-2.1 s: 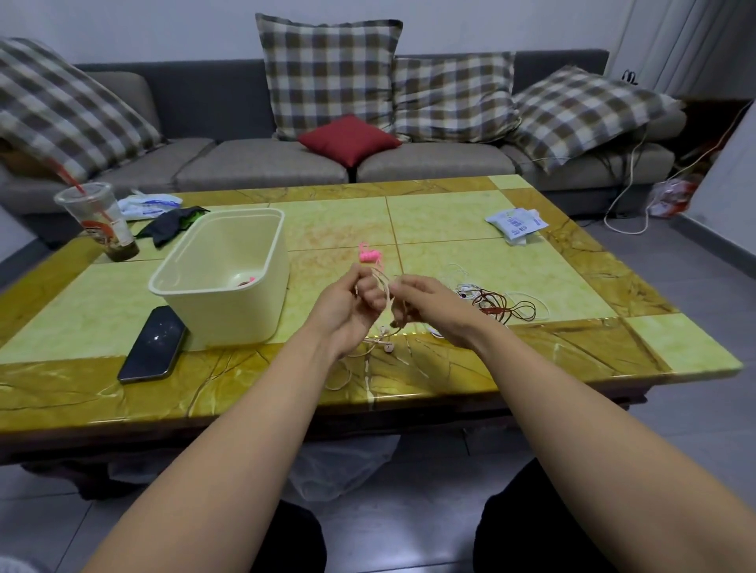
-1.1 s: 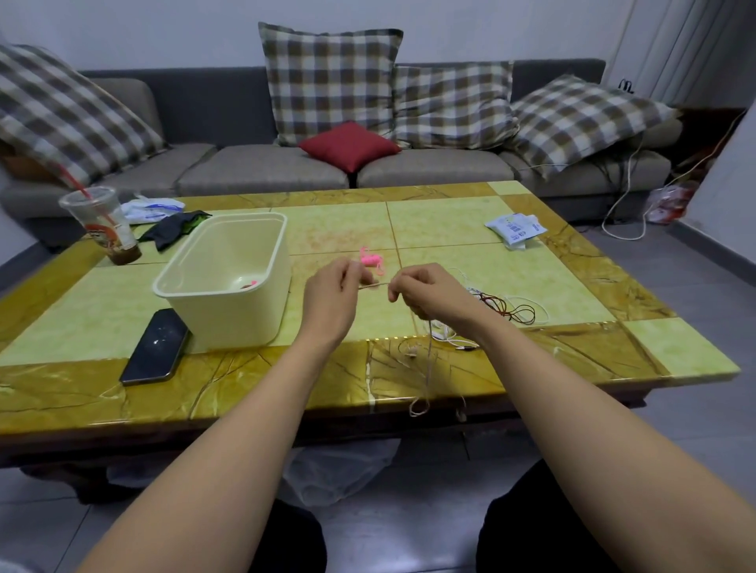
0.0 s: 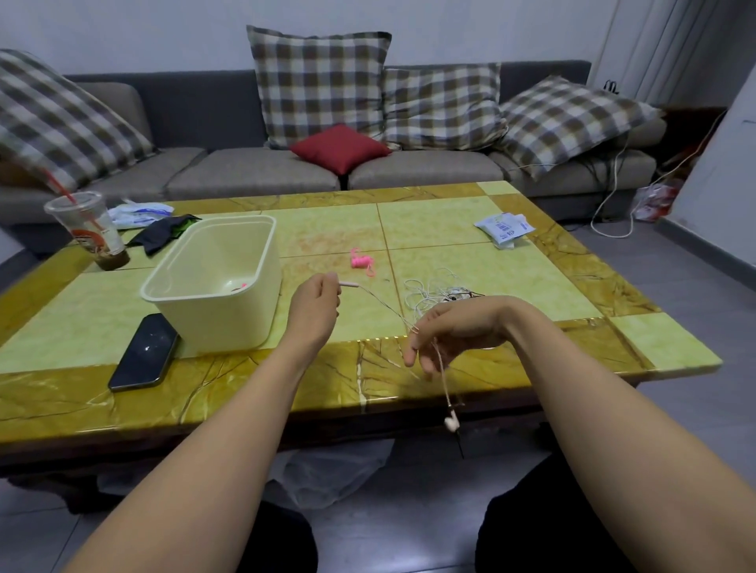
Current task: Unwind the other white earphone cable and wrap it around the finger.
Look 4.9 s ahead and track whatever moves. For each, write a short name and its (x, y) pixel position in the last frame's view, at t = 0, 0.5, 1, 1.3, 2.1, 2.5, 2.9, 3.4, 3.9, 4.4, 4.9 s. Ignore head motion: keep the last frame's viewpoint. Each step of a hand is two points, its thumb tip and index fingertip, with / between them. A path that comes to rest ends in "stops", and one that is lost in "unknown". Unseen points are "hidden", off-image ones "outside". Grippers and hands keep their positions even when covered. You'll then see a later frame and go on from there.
pinkish-white earphones: (408, 331) (378, 345) (407, 288) (380, 286) (372, 299) (388, 285) (377, 298) (399, 317) (367, 310) (393, 319) (387, 312)
left hand: (330, 272)/(337, 296) (338, 269)/(344, 298) (377, 278)/(383, 310) (357, 256)/(373, 267) (354, 261)/(375, 267) (365, 282)/(370, 301) (362, 265)/(380, 275) (395, 304)/(389, 334) (362, 269)/(383, 279) (384, 300)/(387, 328) (378, 287)/(392, 316)
right hand: (413, 343)/(409, 363) (392, 339)/(391, 319) (413, 259)/(404, 276) (403, 294)/(396, 312) (393, 341)/(388, 319) (410, 286)/(408, 299) (408, 309)/(402, 331) (418, 289)/(413, 307) (382, 333)/(375, 351) (398, 310)/(393, 312) (387, 306)/(382, 320)

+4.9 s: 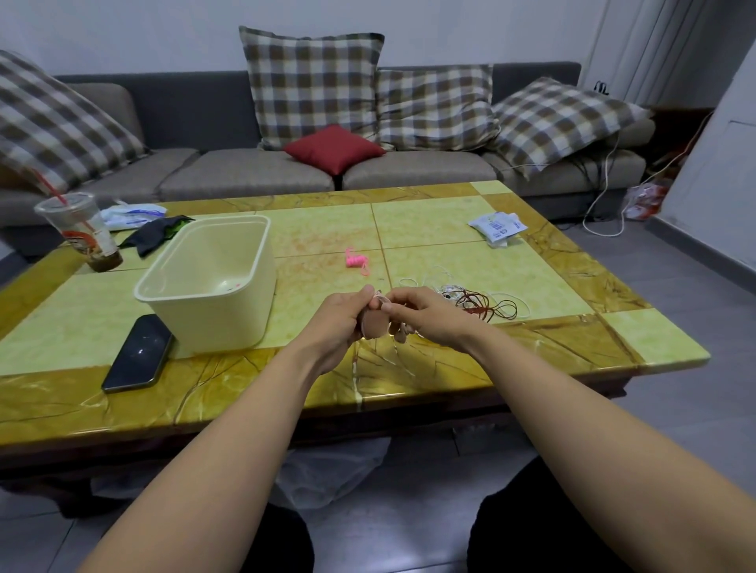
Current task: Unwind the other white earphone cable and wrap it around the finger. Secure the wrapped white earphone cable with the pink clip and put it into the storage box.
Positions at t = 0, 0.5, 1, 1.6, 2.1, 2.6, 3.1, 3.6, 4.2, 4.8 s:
pinkish-white earphones: (382, 310) (377, 314) (366, 318) (336, 275) (325, 269) (331, 275) (339, 283) (344, 286) (338, 281) (359, 280)
bunch of pink clips: (356, 260) (356, 260) (356, 260) (356, 260) (357, 263) (358, 266) (361, 271) (362, 274) (364, 266) (369, 265)
left hand: (373, 285)/(387, 314) (362, 281)/(368, 305) (348, 281)/(371, 321) (330, 262)/(338, 273) (319, 267)/(328, 268) (351, 267)/(350, 282) (353, 278)/(354, 293) (360, 278)/(358, 298) (352, 273)/(360, 287) (373, 278)/(380, 288)
right hand: (382, 303)/(377, 318) (380, 294)/(370, 317) (376, 298)/(373, 317) (359, 259)/(354, 258) (353, 265)/(362, 263) (348, 278)/(357, 273) (357, 285)/(360, 281) (359, 288)/(367, 288) (350, 286)/(347, 272) (379, 270)/(372, 276)

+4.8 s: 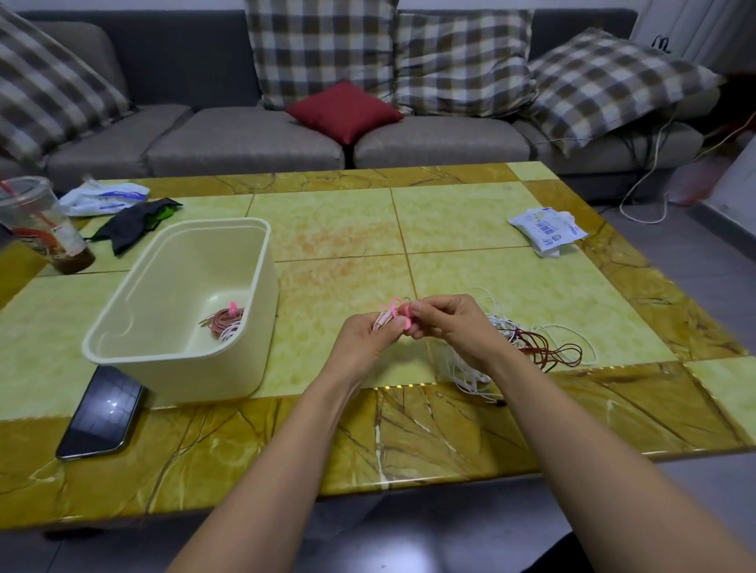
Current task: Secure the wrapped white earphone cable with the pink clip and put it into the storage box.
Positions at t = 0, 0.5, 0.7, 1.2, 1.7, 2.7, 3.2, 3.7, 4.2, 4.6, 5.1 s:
pinkish-white earphones: (385, 318) (375, 316) (377, 316) (412, 331) (406, 331) (400, 330) (397, 350) (391, 343) (399, 323) stops
bunch of pink clips: (405, 317) (431, 328) (419, 333) (419, 333) (419, 333) (419, 333) (419, 333) (419, 333) hidden hidden hidden
single pink clip: (395, 312) (404, 319) (404, 317) (408, 315) (402, 329) (402, 331) (392, 317) (384, 314) (387, 310) (390, 308) (389, 304)
left hand: (404, 318)/(411, 328) (396, 307)/(404, 324) (393, 307)/(405, 329) (407, 308)/(410, 341) (396, 303)/(412, 333) (413, 334)/(407, 317) (402, 318)/(398, 325) (383, 312)/(378, 321) (389, 307)/(382, 320) (396, 306)/(388, 315) (393, 304)/(391, 307)
right hand: (412, 305)/(402, 310) (410, 301)/(402, 299) (412, 309)/(410, 314) (419, 312)/(402, 315) (407, 333)/(414, 336) (403, 330)/(398, 321) (400, 343)/(403, 328) (404, 324)/(400, 314) (388, 330)/(400, 305) (387, 321)/(400, 324) (386, 309)/(394, 311)

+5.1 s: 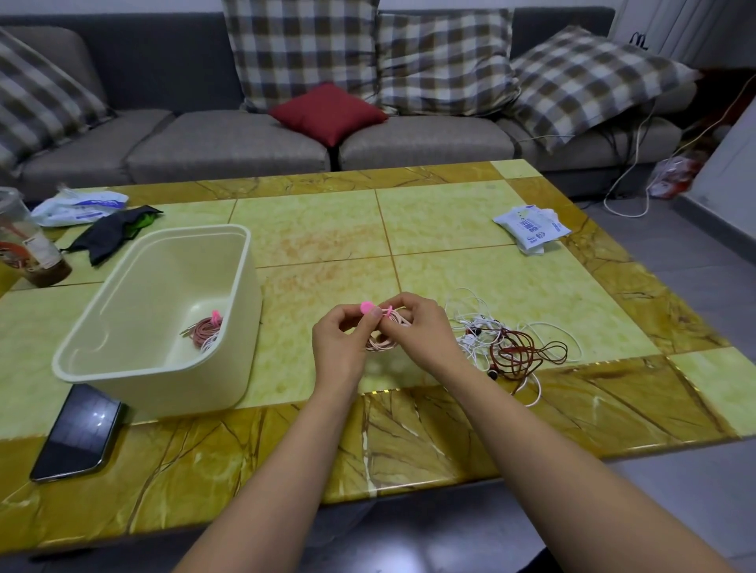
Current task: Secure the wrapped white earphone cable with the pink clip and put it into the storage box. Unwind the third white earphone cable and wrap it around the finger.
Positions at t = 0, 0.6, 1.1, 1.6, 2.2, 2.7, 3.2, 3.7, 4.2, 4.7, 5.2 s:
pinkish-white earphones: (385, 330) (382, 334) (380, 339) (381, 339) (379, 346) (378, 342) (379, 344) (372, 342) (331, 316) (229, 331) (208, 308)
single pink clip: (373, 308) (382, 309) (378, 315) (378, 313) (376, 317) (381, 316) (379, 316) (369, 311) (326, 273) (264, 287) (206, 300)
left hand: (377, 309)/(375, 311) (377, 314)/(379, 306) (379, 318)/(381, 312) (379, 314)/(378, 305) (375, 318)/(374, 310) (373, 320)/(370, 317) (379, 321)/(374, 321) (375, 319)/(368, 322) (314, 290)/(321, 303) (210, 306)/(203, 301) (397, 343)/(402, 345)
right hand: (370, 313)/(378, 314) (390, 305)/(388, 301) (382, 314)/(381, 309) (382, 311)/(382, 310) (377, 319)/(374, 313) (385, 317)/(387, 316) (383, 319)/(381, 317) (373, 313)/(368, 312) (319, 279)/(310, 277) (233, 327)/(235, 310) (444, 340)/(439, 342)

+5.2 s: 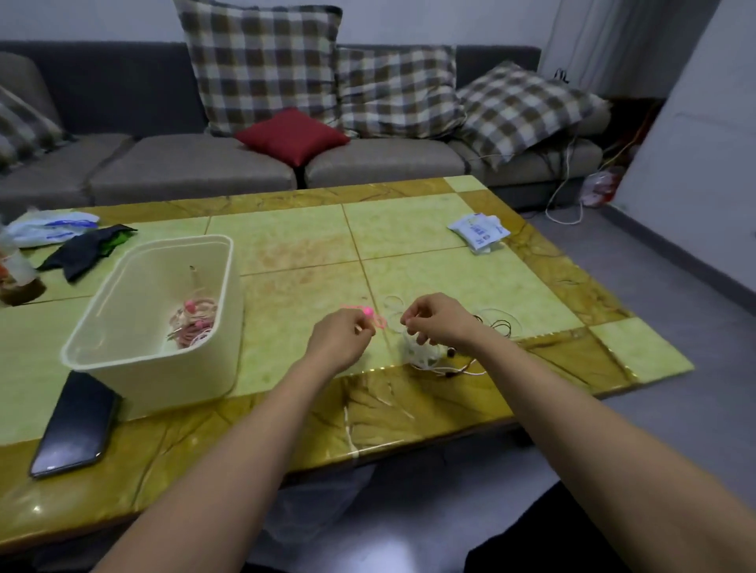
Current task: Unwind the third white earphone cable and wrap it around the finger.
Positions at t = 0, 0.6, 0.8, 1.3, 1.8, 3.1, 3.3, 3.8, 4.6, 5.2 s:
bunch of pink clips: (369, 313) (361, 307) (349, 304) (319, 294) stops
white earphones: (428, 348) (426, 312) (427, 309) (435, 310) (437, 296) (413, 322) (427, 292) (373, 329) (385, 328) (382, 320)
left hand: (368, 328)/(372, 330) (348, 307)/(349, 301) (331, 299)/(332, 283) (390, 311)/(390, 316) (387, 254)/(397, 260) (363, 294)/(373, 309) (290, 261)/(303, 268) (288, 307)/(294, 311) (372, 320)/(378, 332) (357, 306)/(359, 267)
right hand: (408, 322)/(404, 324) (444, 313)/(434, 312) (442, 298)/(435, 290) (458, 316)/(452, 314) (415, 287)/(415, 260) (396, 310)/(397, 308) (424, 255)/(422, 260) (378, 325)/(364, 314) (377, 330)/(384, 332) (378, 307)/(382, 313)

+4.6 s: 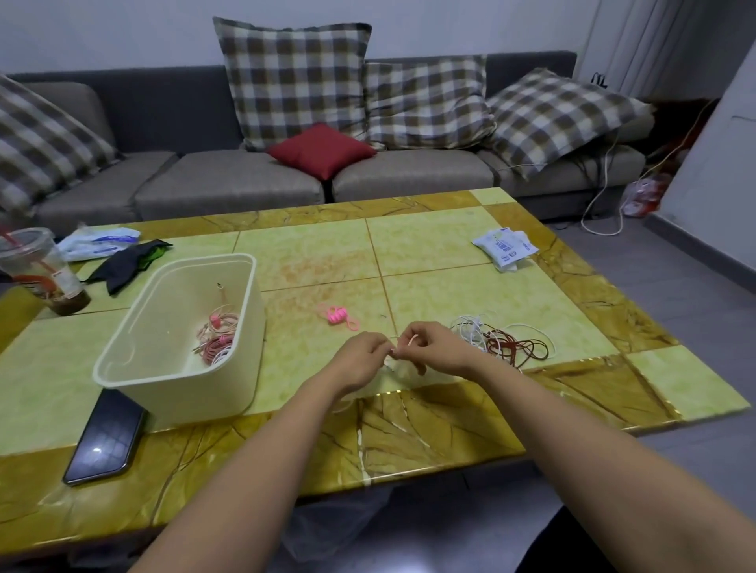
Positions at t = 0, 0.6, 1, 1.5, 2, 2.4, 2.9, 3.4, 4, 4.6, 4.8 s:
white earphones: (399, 354) (396, 344) (399, 344) (391, 338) (381, 338) (398, 342) (424, 305) (433, 309) (418, 328) (389, 326) (392, 323)
dark red earphones: (512, 347) (512, 347) (507, 345) (484, 360) (453, 368) (452, 372) (479, 350) (478, 350) (475, 368) (473, 374) (469, 368)
left hand: (388, 342)/(395, 355) (374, 329)/(377, 288) (383, 322)/(376, 332) (374, 303)/(379, 307) (322, 301)/(327, 307) (401, 332)/(406, 319) (383, 293)/(391, 310) (368, 291)/(386, 292) (404, 296)/(410, 303) (321, 314)/(327, 319) (327, 317)/(334, 324)
right hand: (393, 353)/(401, 355) (395, 330)/(399, 336) (444, 333)/(438, 338) (413, 332)/(402, 305) (419, 333)/(414, 352) (398, 328)/(396, 341) (460, 291)/(441, 303) (490, 294)/(471, 306) (408, 310)/(394, 304) (418, 319)/(415, 334) (425, 308)/(419, 329)

